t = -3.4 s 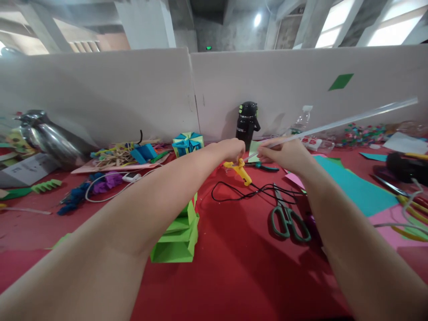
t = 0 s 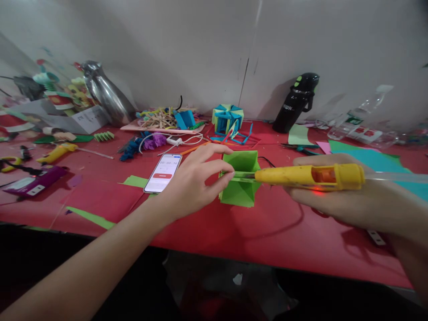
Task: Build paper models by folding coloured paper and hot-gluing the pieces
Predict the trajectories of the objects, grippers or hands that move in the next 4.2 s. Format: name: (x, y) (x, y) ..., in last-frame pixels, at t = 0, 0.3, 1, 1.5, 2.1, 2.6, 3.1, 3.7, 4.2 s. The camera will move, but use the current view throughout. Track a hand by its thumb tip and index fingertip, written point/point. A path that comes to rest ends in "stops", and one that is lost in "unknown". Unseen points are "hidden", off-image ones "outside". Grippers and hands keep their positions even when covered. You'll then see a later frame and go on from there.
yellow hot glue gun: (313, 177) (309, 177) (331, 181) (346, 161) (334, 143) (276, 169) (270, 181) (263, 180) (263, 177)
green and red folded paper model: (239, 178) (239, 178) (240, 178) (234, 188) stops
long clear glue stick: (398, 177) (395, 175) (424, 185) outside hidden outside outside outside hidden
left hand: (230, 175)/(234, 176) (231, 175)/(235, 176) (230, 175)/(234, 176) (245, 187)/(254, 184) (314, 198)/(311, 197) (299, 226)/(282, 213) (288, 232)/(276, 228) (276, 224)/(268, 223) (295, 231)/(271, 222)
right hand: (290, 190)/(295, 183) (291, 190)/(295, 189) (296, 195)/(307, 193) (296, 167)/(306, 164) (322, 203)/(301, 153) (384, 168)/(403, 228) (348, 202)/(363, 229) (344, 169)/(364, 235) unknown

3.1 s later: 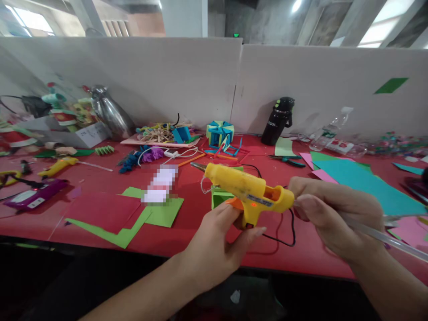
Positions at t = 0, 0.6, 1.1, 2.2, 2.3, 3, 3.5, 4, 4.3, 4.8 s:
yellow hot glue gun: (249, 189) (244, 189) (246, 186) (259, 185) (266, 189) (287, 190) (273, 194) (270, 196) (270, 195) (274, 195)
green and red folded paper model: (221, 196) (221, 196) (221, 196) (221, 196) (221, 196) (229, 191) stops
long clear glue stick: (368, 231) (361, 225) (364, 226) (365, 224) (371, 231) (362, 166) (347, 192) (346, 201) stops
left hand: (261, 230)/(253, 227) (254, 224)/(247, 224) (266, 228)/(251, 223) (280, 237)/(270, 233) (283, 238)/(278, 228) (221, 201)/(225, 182) (221, 198)/(229, 188) (223, 197)/(229, 186) stops
right hand: (293, 202)/(307, 222) (290, 179)/(308, 226) (350, 208)/(291, 224) (274, 228)/(262, 196) (257, 220)/(244, 203) (280, 207)/(279, 204) (268, 205)/(268, 202) (269, 204)/(269, 204) (268, 203)/(268, 202) (272, 201)/(277, 206)

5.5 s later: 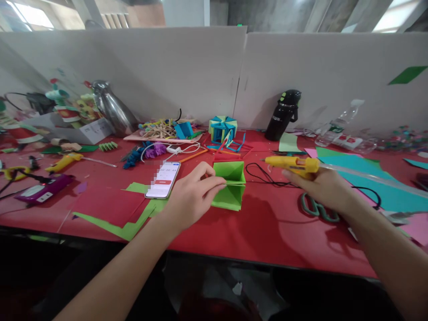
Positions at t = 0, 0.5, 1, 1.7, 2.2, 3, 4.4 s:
yellow hot glue gun: (294, 164) (270, 152) stops
long clear glue stick: (373, 177) (349, 172) (355, 168) (355, 168) (355, 168) (355, 168) (352, 169)
left hand: (222, 186)/(227, 182) (213, 187)/(216, 184) (201, 178)/(214, 178) (214, 197)/(229, 195) (229, 203)/(229, 205) (215, 186)/(223, 181) (216, 189)/(221, 172)
right hand: (284, 173)/(292, 178) (266, 159)/(270, 159) (265, 177)/(265, 169) (246, 196)/(243, 194) (249, 196)/(246, 201) (232, 213)/(233, 200) (264, 164)/(272, 159)

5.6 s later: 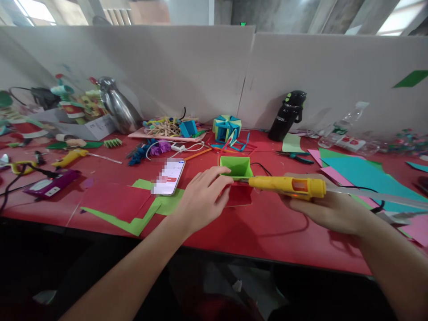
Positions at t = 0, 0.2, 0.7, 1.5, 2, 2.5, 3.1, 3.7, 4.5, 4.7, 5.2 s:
yellow hot glue gun: (290, 185) (290, 187) (290, 187) (289, 188) (295, 187) (295, 154) (276, 153) (279, 154) (279, 154) (279, 154) (281, 151)
long clear glue stick: (378, 196) (378, 201) (379, 206) (379, 207) (384, 206) (377, 188) (355, 175) (362, 170) (362, 170) (362, 170) (357, 170)
left hand: (226, 188)/(233, 186) (226, 188)/(233, 185) (226, 187)/(233, 184) (227, 187)/(232, 184) (226, 186)/(231, 184) (225, 185)/(233, 176) (227, 184)/(229, 185) (227, 187)/(234, 189) (226, 183)/(233, 179) (226, 184)/(234, 180) (222, 181)/(229, 175)
right hand: (290, 196)/(285, 194) (294, 198)/(295, 206) (296, 198)/(300, 207) (295, 200)/(306, 205) (300, 198)/(310, 205) (285, 165)/(288, 165) (275, 167)/(286, 163) (249, 194)/(246, 193) (273, 186)/(275, 188) (281, 164)/(292, 161) (275, 162)/(274, 161)

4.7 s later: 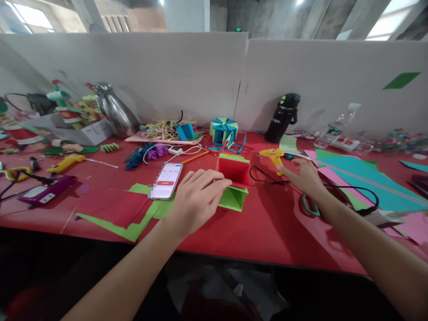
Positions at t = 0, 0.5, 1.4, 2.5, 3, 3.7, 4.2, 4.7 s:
yellow hot glue gun: (274, 156) (276, 153) (277, 177) (281, 178) (284, 152) (278, 157) stops
green and red folded paper model: (233, 182) (226, 180) (226, 177) (227, 177) (226, 177) (227, 180) (228, 181) (231, 178)
long clear glue stick: (353, 170) (348, 171) (358, 175) (363, 181) (360, 184) (357, 169) stops
left hand: (222, 187)/(230, 183) (218, 184)/(225, 178) (219, 182)/(224, 175) (218, 181)/(224, 174) (222, 181)/(224, 176) (221, 182)/(223, 184) (218, 187)/(226, 189) (224, 193)/(228, 195)
right hand: (277, 166)/(288, 162) (271, 164)/(270, 163) (274, 190)/(282, 194) (277, 191)/(290, 199) (278, 160)/(284, 163) (278, 175)/(277, 174) (242, 187)/(235, 189) (242, 194)/(238, 174)

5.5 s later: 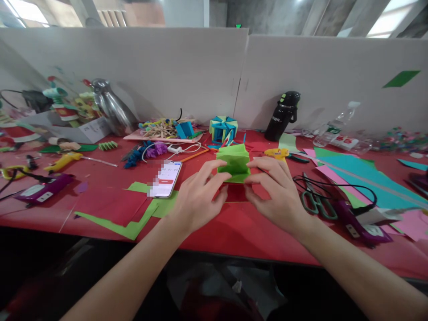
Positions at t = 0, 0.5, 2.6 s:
yellow hot glue gun: (278, 154) (278, 154) (268, 179)
long clear glue stick: (358, 167) (358, 167) (355, 189)
left hand: (222, 186)/(230, 179) (224, 185)/(230, 172) (226, 181)/(232, 167)

